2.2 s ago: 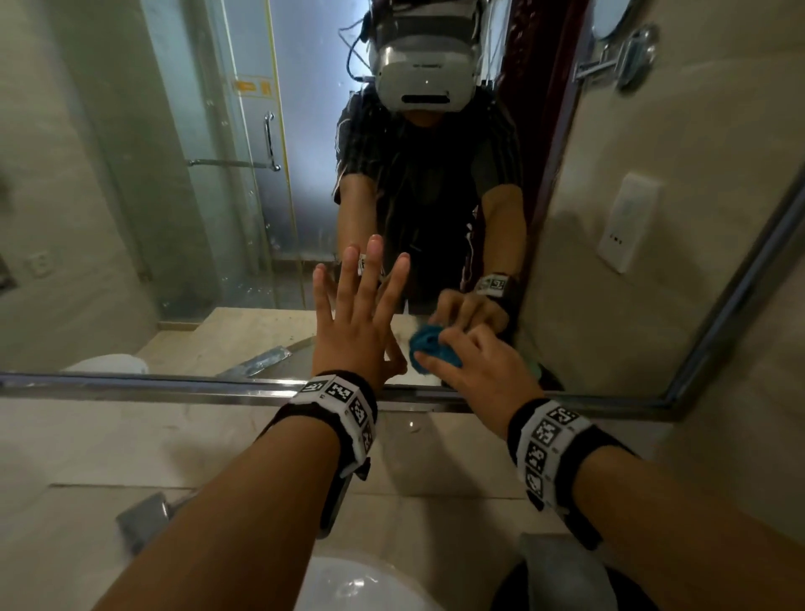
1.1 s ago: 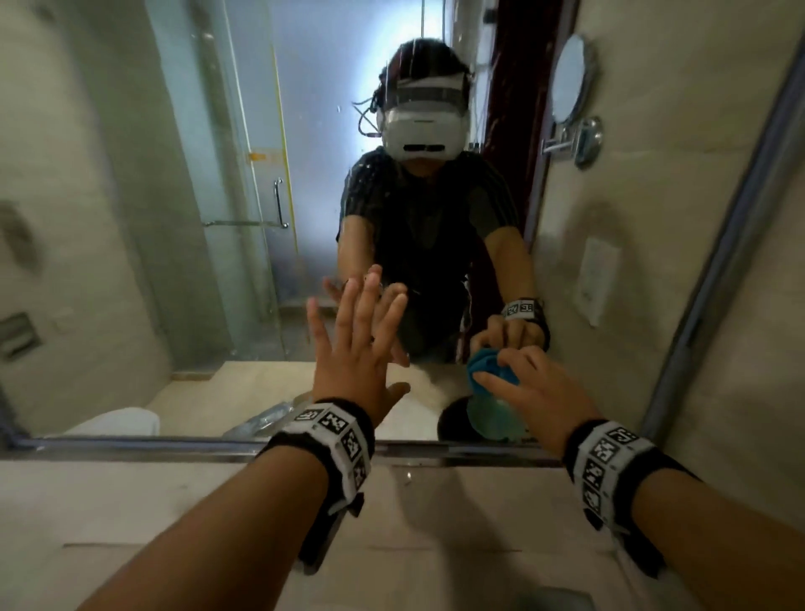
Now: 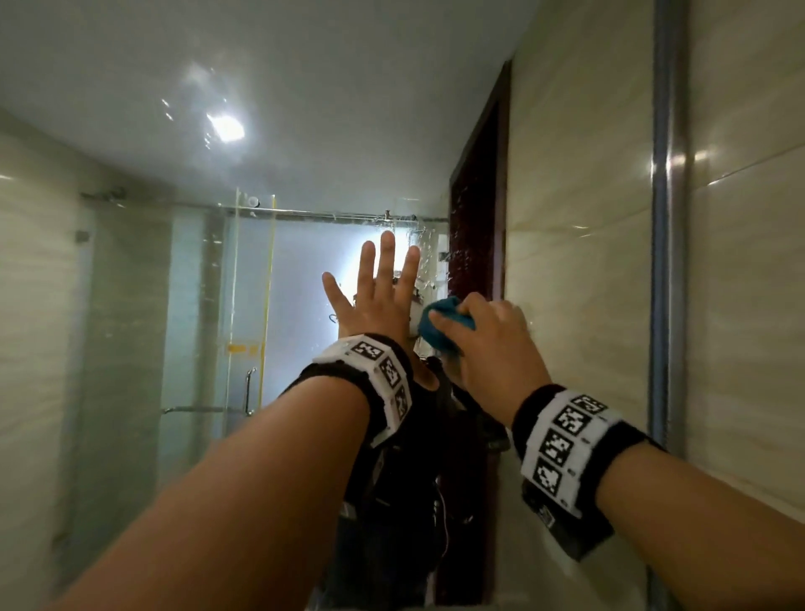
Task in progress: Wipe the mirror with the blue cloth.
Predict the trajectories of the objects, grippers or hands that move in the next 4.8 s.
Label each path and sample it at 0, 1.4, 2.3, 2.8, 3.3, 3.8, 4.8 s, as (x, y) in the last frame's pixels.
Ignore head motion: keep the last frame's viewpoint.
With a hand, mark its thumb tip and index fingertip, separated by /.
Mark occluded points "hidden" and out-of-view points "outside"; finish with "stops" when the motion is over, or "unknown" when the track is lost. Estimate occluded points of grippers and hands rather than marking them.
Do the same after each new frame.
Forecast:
blue cloth: (444, 324) (449, 319) (546, 249) (498, 361) (553, 314) (560, 335) (581, 412)
left hand: (441, 376)/(406, 245) (444, 377)/(405, 244) (445, 382)/(406, 244) (445, 379)/(406, 243) (471, 453)/(451, 315) (476, 454)/(453, 319) (478, 476)/(451, 341)
right hand: (455, 371)/(436, 321) (462, 363)/(437, 320) (556, 257)/(543, 231) (512, 411)/(488, 360) (566, 330)/(546, 296) (567, 345)/(559, 322) (584, 424)/(575, 402)

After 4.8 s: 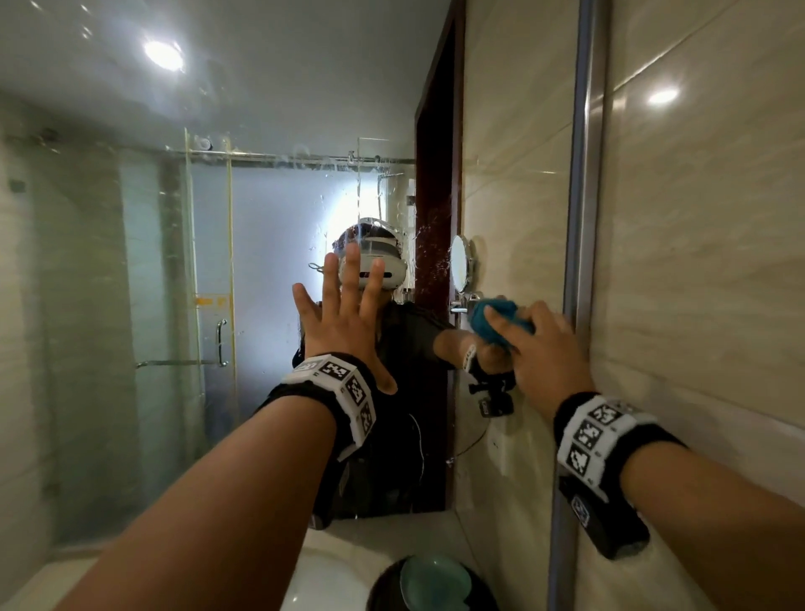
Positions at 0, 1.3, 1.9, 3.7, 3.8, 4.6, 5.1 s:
blue cloth: (498, 321) (441, 434) (478, 396) (406, 465) (399, 470) (390, 560) outside
left hand: (402, 383)/(369, 255) (393, 461)/(372, 343) (394, 486)/(369, 382) (364, 570)/(348, 468) (363, 574)/(347, 470) outside/(338, 520) outside/(339, 521)
right hand: (499, 331)/(495, 313) (437, 469)/(428, 434) (467, 406)/(478, 400) (413, 508)/(397, 470) (402, 502)/(388, 471) (410, 602)/(380, 561) outside

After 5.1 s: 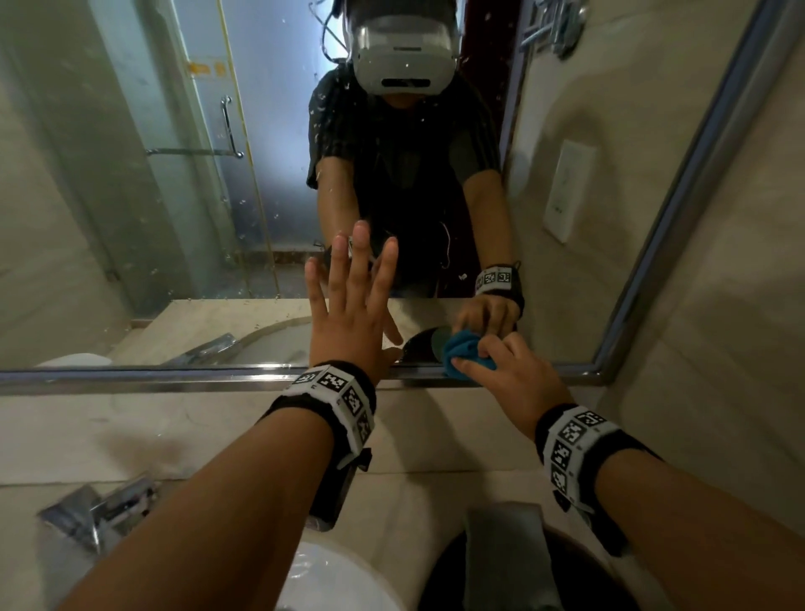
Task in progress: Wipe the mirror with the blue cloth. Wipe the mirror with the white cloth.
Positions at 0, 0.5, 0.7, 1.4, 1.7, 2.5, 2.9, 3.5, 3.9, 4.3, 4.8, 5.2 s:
blue cloth: (468, 355) (549, 170) (578, 75) outside (594, 169) (560, 266) (529, 350) (472, 429) (264, 580) outside outside outside
left hand: (398, 351)/(381, 242) (466, 212)/(470, 27) (479, 178)/outside (484, 190)/outside (486, 190)/outside (446, 320)/(474, 221) (422, 327)/(471, 245) (447, 442)/(431, 349) (238, 556)/(244, 526) outside outside outside
right hand: (498, 401)/(464, 361) (545, 179)/(545, 169) (577, 81)/(581, 82) outside (574, 179)/(571, 172) (551, 270)/(567, 270) (542, 369)/(526, 359) (491, 410)/(467, 388) (282, 541)/(271, 523) outside outside outside

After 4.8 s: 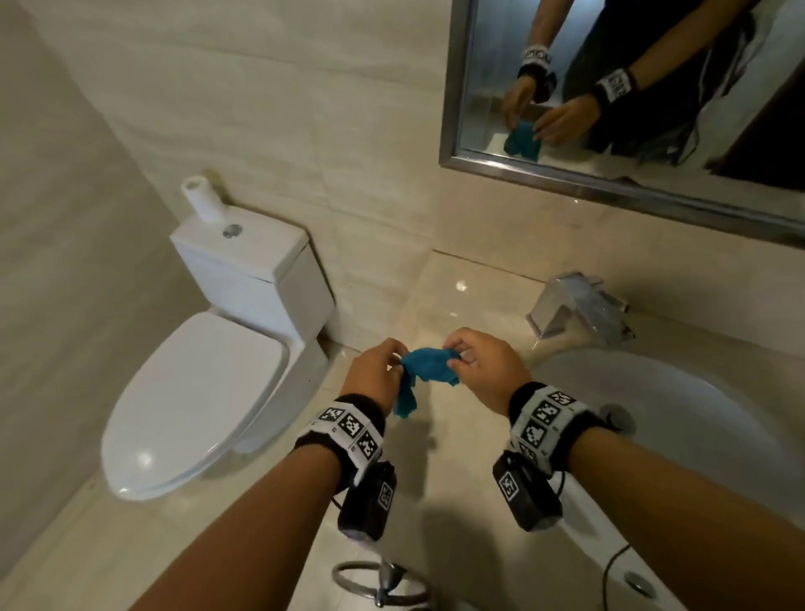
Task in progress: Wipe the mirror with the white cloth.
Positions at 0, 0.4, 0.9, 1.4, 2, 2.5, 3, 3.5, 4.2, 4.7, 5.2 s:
blue cloth: (425, 372) (408, 411) (410, 407) (410, 407) (410, 407) (410, 407) (410, 407) (410, 407) (410, 407) hidden hidden
white cloth: outside outside outside outside outside outside outside outside (800, 113) outside outside
left hand: (393, 367)/(410, 362) (397, 437)/(403, 417) (526, 394)/(530, 354) outside outside outside outside (792, 189)/(785, 140) (774, 167)/outside outside outside
right hand: (452, 362)/(444, 353) (444, 437)/(429, 421) (593, 426)/(576, 396) outside outside outside outside outside (775, 162)/outside outside outside

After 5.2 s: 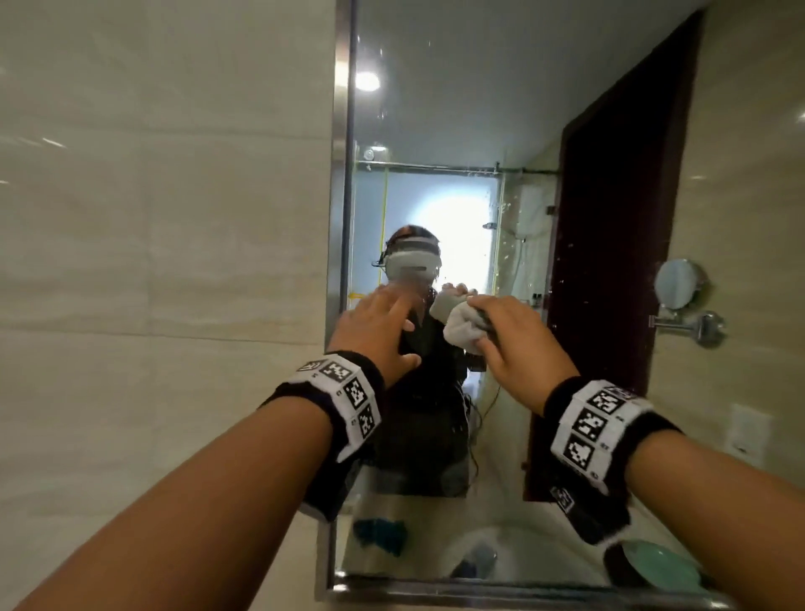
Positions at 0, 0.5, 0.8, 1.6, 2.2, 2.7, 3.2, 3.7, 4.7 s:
white cloth: (465, 326) (463, 249) (460, 258) (439, 216) (444, 238) (482, 233) (525, 175) (471, 166) (425, 140)
left hand: (422, 355)/(420, 291) (425, 271)/(416, 175) (420, 278)/(410, 173) (428, 282)/(411, 177) (428, 284)/(409, 178) (437, 281)/(419, 175) (450, 297)/(438, 194) (445, 216)/(412, 115) (442, 217)/(408, 116)
right hand: (480, 338)/(466, 303) (465, 261)/(449, 231) (467, 273)/(448, 242) (442, 233)/(430, 217) (453, 254)/(437, 237) (494, 249)/(477, 239) (537, 179)/(528, 163) (481, 175)/(471, 164) (439, 155)/(428, 148)

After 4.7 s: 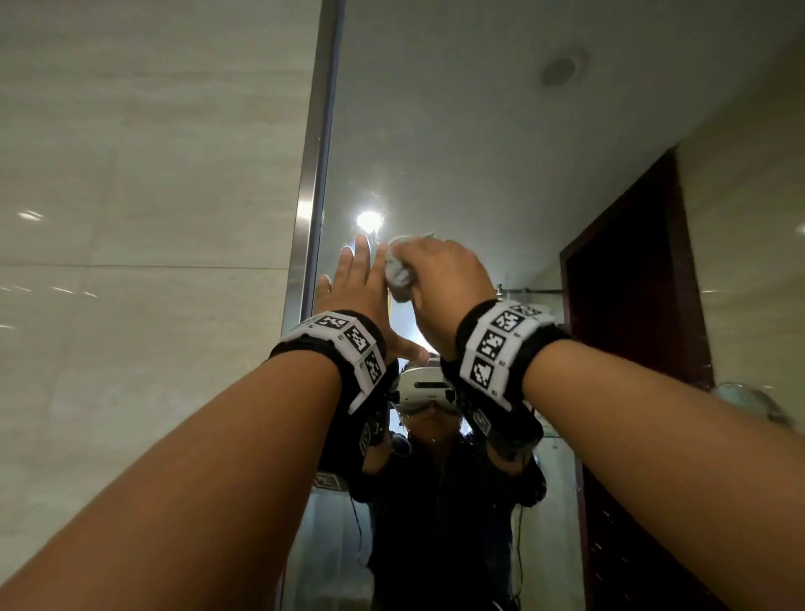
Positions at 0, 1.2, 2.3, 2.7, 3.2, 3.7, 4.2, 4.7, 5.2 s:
white cloth: (401, 268) (446, 337) (499, 457) (483, 488) (482, 458) (478, 454) (487, 524) (467, 549) (473, 585)
left hand: (426, 357)/(380, 244) (419, 453)/(379, 317) (432, 541)/(397, 381) (433, 542)/(398, 384) (433, 541)/(401, 384) (431, 539)/(400, 384) outside/(415, 450) outside/(403, 477) outside/(402, 483)
right hand: (416, 284)/(402, 276) (462, 357)/(447, 331) (522, 492)/(500, 444) (487, 524)/(468, 472) (500, 483)/(471, 430) (499, 511)/(476, 447) (510, 578)/(475, 513) (485, 581)/(457, 541) outside/(461, 601)

